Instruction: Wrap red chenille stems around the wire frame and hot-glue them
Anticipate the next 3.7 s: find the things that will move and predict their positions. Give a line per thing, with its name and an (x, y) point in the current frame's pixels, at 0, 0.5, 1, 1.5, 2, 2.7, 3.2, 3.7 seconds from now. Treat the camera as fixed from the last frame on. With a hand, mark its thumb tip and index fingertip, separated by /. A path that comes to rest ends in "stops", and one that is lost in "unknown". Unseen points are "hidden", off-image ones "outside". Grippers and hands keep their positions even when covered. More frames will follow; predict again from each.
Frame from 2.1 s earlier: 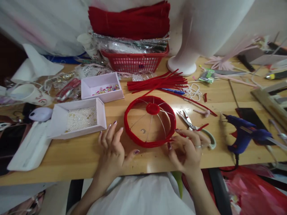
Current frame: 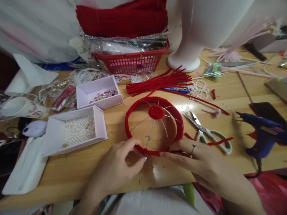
round wire frame wrapped in red chenille: (154, 126) (155, 122) (155, 122) (155, 122) (154, 122) (150, 130) (148, 146) (149, 145)
long red chenille stem: (175, 152) (177, 147) (176, 147) (177, 147) (176, 144) (177, 156) (178, 177) (174, 172)
left hand: (142, 156)/(143, 148) (143, 149)/(140, 146) (142, 149)/(142, 149) (141, 149)/(142, 150) (138, 152)/(137, 136) (158, 175)/(161, 158) (146, 175)/(151, 163) (148, 170)/(153, 160)
right hand: (179, 156)/(161, 155) (177, 151)/(163, 152) (179, 150)/(163, 151) (179, 150)/(162, 151) (181, 149)/(164, 148) (174, 149)/(159, 147) (165, 171)/(154, 167) (172, 170)/(161, 170)

